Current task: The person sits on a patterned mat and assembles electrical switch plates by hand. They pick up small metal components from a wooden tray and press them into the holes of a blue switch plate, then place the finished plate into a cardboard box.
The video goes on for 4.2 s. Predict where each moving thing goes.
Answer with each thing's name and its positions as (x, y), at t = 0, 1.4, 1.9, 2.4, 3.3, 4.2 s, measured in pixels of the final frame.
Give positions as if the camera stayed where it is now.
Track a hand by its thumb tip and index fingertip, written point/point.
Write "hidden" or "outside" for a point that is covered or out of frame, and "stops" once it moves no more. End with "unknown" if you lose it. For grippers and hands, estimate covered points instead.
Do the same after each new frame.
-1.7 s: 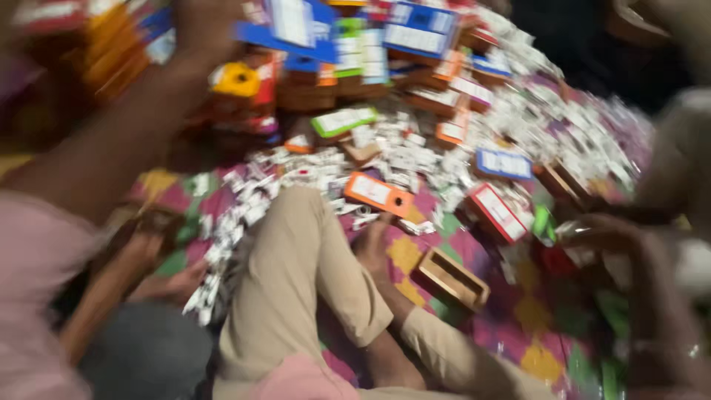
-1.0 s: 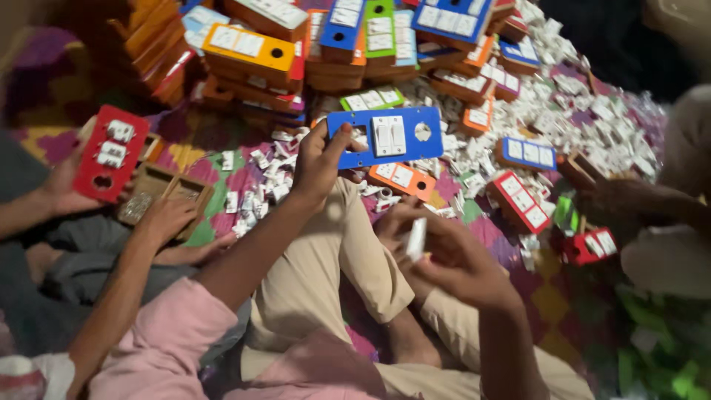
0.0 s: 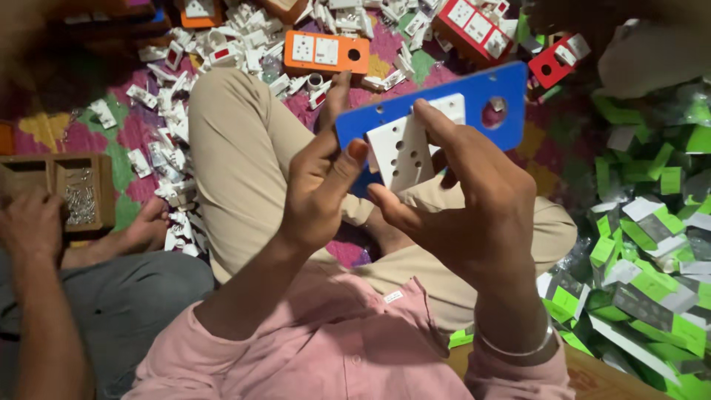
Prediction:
blue switch plate: (433, 124) (421, 134) (375, 105) (364, 103) (424, 122) (428, 127)
white socket module: (400, 153) (376, 151) (324, 119) (314, 118) (379, 128) (391, 132)
left hand: (361, 145)/(381, 124) (361, 158)/(373, 135) (312, 122)/(324, 107) (299, 120)/(313, 102) (371, 127)/(378, 122) (387, 131)/(394, 122)
right hand: (376, 189)/(421, 101) (369, 201)/(418, 120) (529, 335)/(499, 299) (603, 371)/(572, 333) (445, 158)/(485, 93) (396, 153)/(407, 92)

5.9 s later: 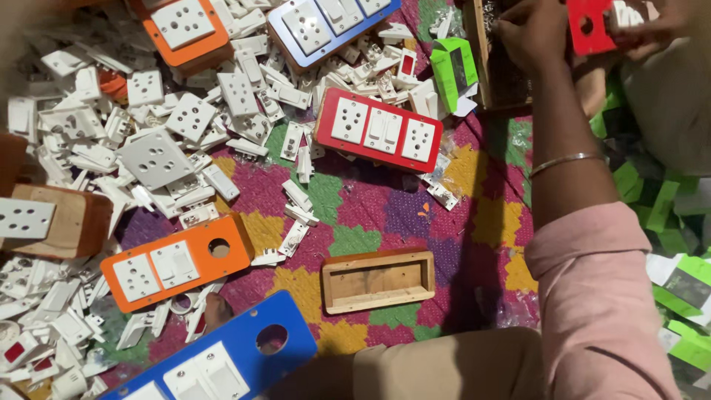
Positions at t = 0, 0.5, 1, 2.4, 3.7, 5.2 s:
right hand: (492, 25)/(499, 13) (492, 24)/(492, 12) (500, 48)/(504, 39) outside (490, 256)/(489, 253) outside

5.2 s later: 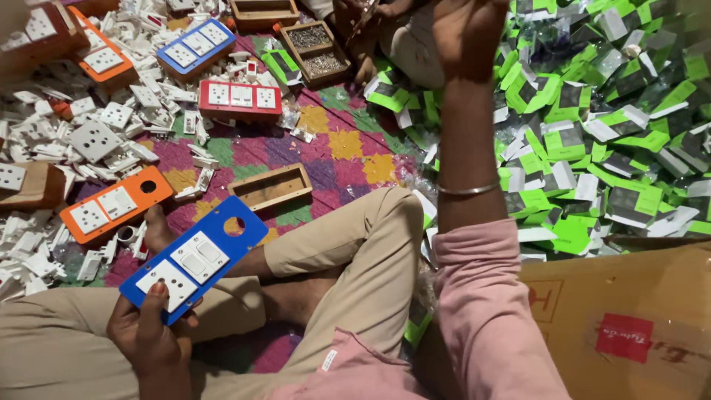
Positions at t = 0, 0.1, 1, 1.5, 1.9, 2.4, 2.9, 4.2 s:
blue switch plate: (196, 259) (198, 258) (217, 243) (231, 258) (228, 258) (230, 258) (228, 258) (80, 384)
white socket module: (167, 284) (169, 284) (186, 275) (201, 292) (202, 291) (206, 288) (194, 290) outside
left hand: (158, 284)/(162, 275) (160, 283)/(164, 276) (182, 275)/(177, 268) (196, 298)/(192, 277) (199, 301)/(192, 278) (202, 294)/(198, 278) (186, 295)/(195, 283) outside

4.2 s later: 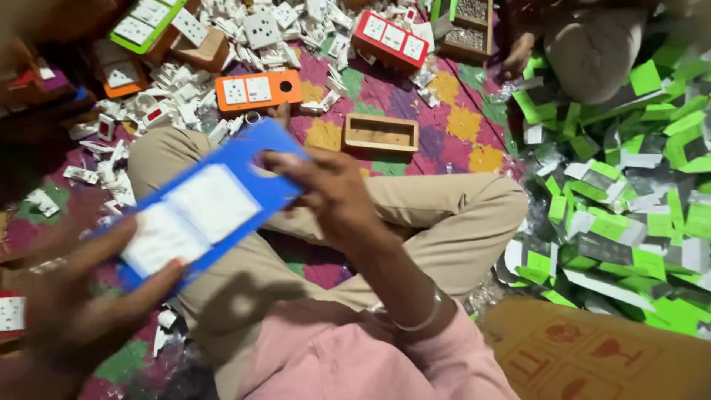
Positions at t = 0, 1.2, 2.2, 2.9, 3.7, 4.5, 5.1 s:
blue switch plate: (209, 211) (340, 159) (304, 180) (309, 180) (310, 175) (331, 136) (353, 137)
white socket module: (162, 242) (321, 184) (294, 204) (299, 203) (299, 199) (318, 163) (337, 166)
left hand: (169, 274)/(180, 269) (308, 190)/(309, 175) (285, 208)/(289, 199) (292, 172)/(284, 163) (298, 171)/(290, 160) (316, 175)/(310, 156) (330, 181)/(324, 161)
right hand: (298, 163)/(276, 161) (376, 132)/(391, 126) (459, 43)/(464, 37) (450, 40)/(451, 35) (452, 35)/(455, 29) (449, 131)/(451, 132) (444, 125)/(443, 122)

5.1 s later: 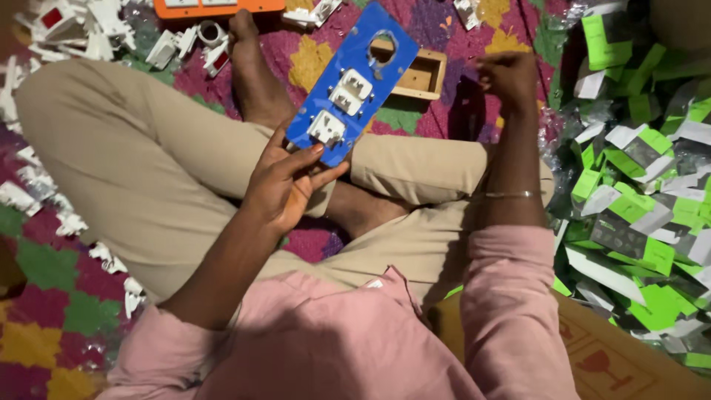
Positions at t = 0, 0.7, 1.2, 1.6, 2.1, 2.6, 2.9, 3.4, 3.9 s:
blue switch plate: (352, 87) (347, 108) (347, 95) (341, 111) (342, 114) (319, 133) (297, 134) (293, 123) (292, 120)
white socket module: (327, 128) (325, 155) (327, 131) (321, 137) (319, 145) (303, 165) (280, 168) (279, 157) (280, 155)
left hand: (317, 151)/(309, 115) (316, 184)/(305, 151) (324, 153)/(307, 120) (322, 156)/(306, 125) (320, 162)/(303, 128) (326, 202)/(326, 165) (285, 181)/(273, 158) (279, 172)/(268, 150) (281, 171)/(269, 150)
right hand: (476, 60)/(475, 55) (352, 177)/(355, 169) (332, 177)/(334, 169) (331, 180)/(333, 163) (328, 182)/(335, 167) (323, 198)/(327, 186) (308, 200)/(309, 186) stops

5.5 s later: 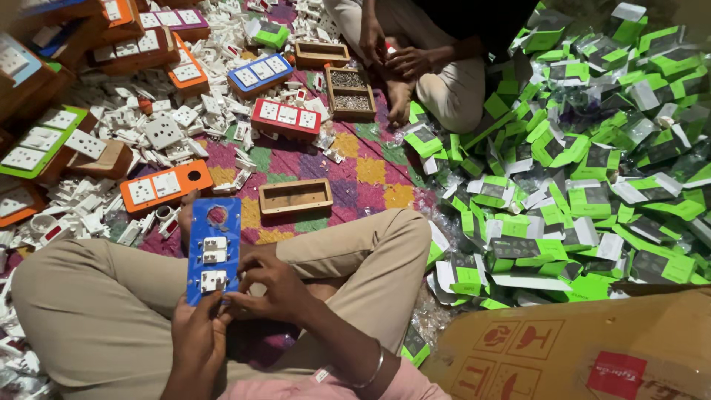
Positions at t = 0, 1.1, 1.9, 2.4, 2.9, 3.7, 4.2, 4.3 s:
blue switch plate: (214, 251) (214, 237) (214, 245) (213, 249) (199, 245) (192, 252) (185, 238) (190, 236)
white socket module: (213, 281) (217, 266) (215, 276) (214, 280) (200, 281) (196, 284) (188, 273) (194, 270)
left hand: (217, 292)/(210, 280) (224, 283)/(224, 274) (220, 289)/(217, 276) (217, 289)/(212, 275) (214, 286)/(210, 274) (204, 293)/(194, 286) (201, 277)/(195, 265) (201, 278)/(194, 266)
right hand: (229, 302)/(235, 283) (224, 280)/(219, 265) (289, 218)/(318, 172) (220, 264)/(355, 87) (180, 332)/(176, 261) (222, 293)/(220, 280) (197, 271)/(205, 259) (214, 280)/(221, 264)

